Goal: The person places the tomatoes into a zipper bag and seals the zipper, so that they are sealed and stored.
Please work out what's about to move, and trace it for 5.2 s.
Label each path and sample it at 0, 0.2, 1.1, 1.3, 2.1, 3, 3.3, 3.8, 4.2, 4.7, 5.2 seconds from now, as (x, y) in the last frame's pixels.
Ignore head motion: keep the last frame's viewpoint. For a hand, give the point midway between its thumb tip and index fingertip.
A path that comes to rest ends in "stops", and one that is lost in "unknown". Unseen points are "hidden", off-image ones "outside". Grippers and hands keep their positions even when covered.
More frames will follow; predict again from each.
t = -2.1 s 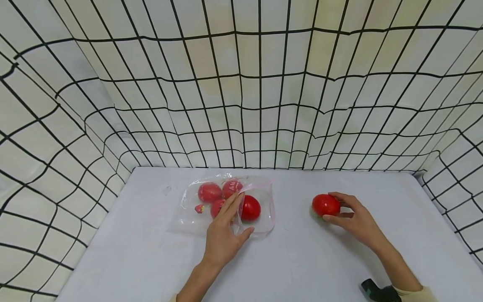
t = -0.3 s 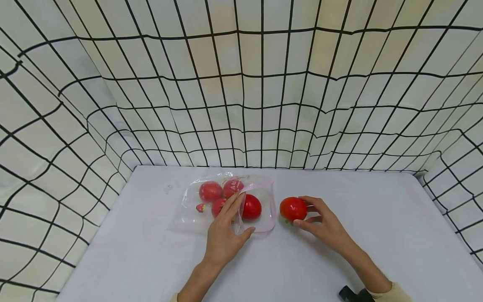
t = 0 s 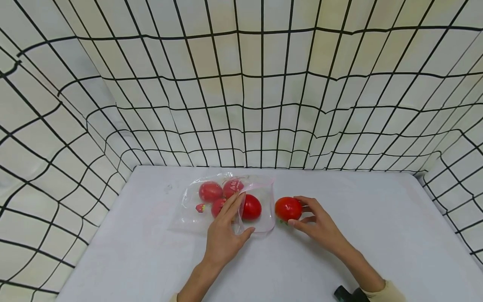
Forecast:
red tomato: (288, 209) (286, 209) (275, 210) (272, 211) (263, 208) (258, 203) (256, 202) (253, 212) stops
right hand: (282, 210) (279, 210) (269, 211) (266, 211) (258, 210) (253, 206) (251, 206) (259, 201) (265, 191) (264, 186) (261, 188)

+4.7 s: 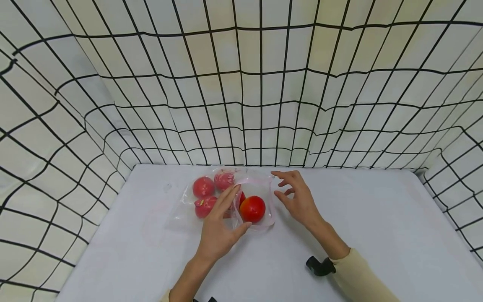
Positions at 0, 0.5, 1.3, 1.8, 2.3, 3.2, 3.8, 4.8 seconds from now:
red tomato: (253, 209) (253, 209) (253, 209) (253, 209) (253, 209) (252, 205) (249, 199) (259, 199)
clear zipper bag with tomatoes: (224, 200) (224, 200) (225, 200) (225, 199) (226, 198) (235, 195) (239, 194) (252, 192)
left hand: (237, 204) (238, 206) (237, 211) (230, 216) (229, 216) (218, 211) (209, 209) (218, 206)
right hand: (263, 184) (261, 186) (265, 186) (266, 187) (267, 187) (275, 185) (283, 187) (297, 194)

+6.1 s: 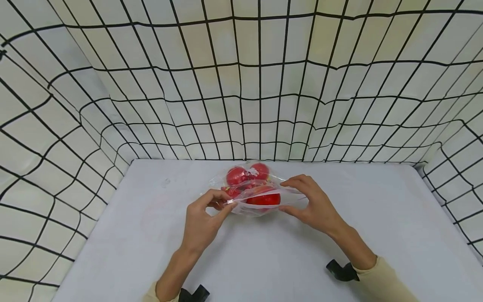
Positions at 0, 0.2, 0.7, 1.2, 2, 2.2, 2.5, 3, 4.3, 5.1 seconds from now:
right hand: (271, 197) (266, 198) (260, 201) (261, 201) (261, 197) (261, 197) (259, 197) (246, 199) (232, 209) (240, 208)

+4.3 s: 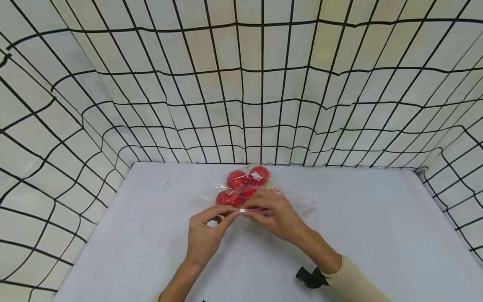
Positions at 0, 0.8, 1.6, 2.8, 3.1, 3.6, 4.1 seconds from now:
right hand: (234, 213) (241, 212) (248, 213) (248, 214) (250, 214) (253, 213) (255, 213)

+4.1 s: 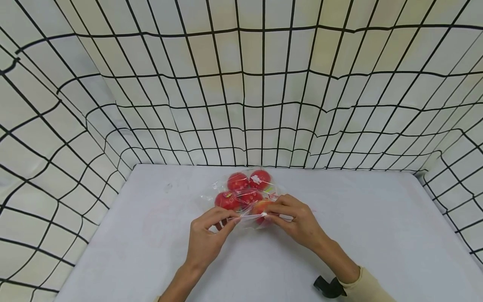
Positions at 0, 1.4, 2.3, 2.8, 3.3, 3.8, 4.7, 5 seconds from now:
right hand: (256, 214) (263, 215) (271, 214) (276, 212) (280, 212) (283, 212) (290, 209) (294, 207)

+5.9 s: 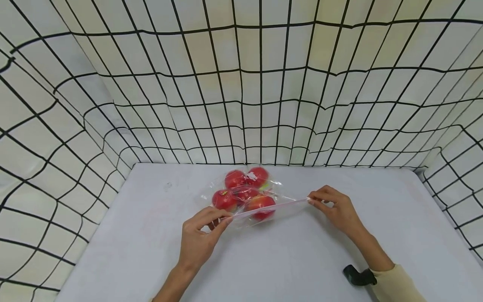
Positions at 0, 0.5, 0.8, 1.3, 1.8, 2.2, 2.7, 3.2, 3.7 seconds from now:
red tomato: (260, 207) (261, 208) (263, 208) (268, 208) (275, 207) (281, 206) (285, 206) (288, 200) hidden
clear zipper bag with tomatoes: (251, 195) (251, 197) (252, 197) (254, 197) (256, 198) (260, 200) (267, 201) (269, 201) hidden
left hand: (223, 215) (224, 218) (227, 219) (235, 220) (252, 225) (268, 231) (255, 222) (239, 213) unknown
right hand: (299, 200) (301, 199) (301, 199) (300, 194) (290, 201) (285, 204) (292, 203) (296, 195) unknown

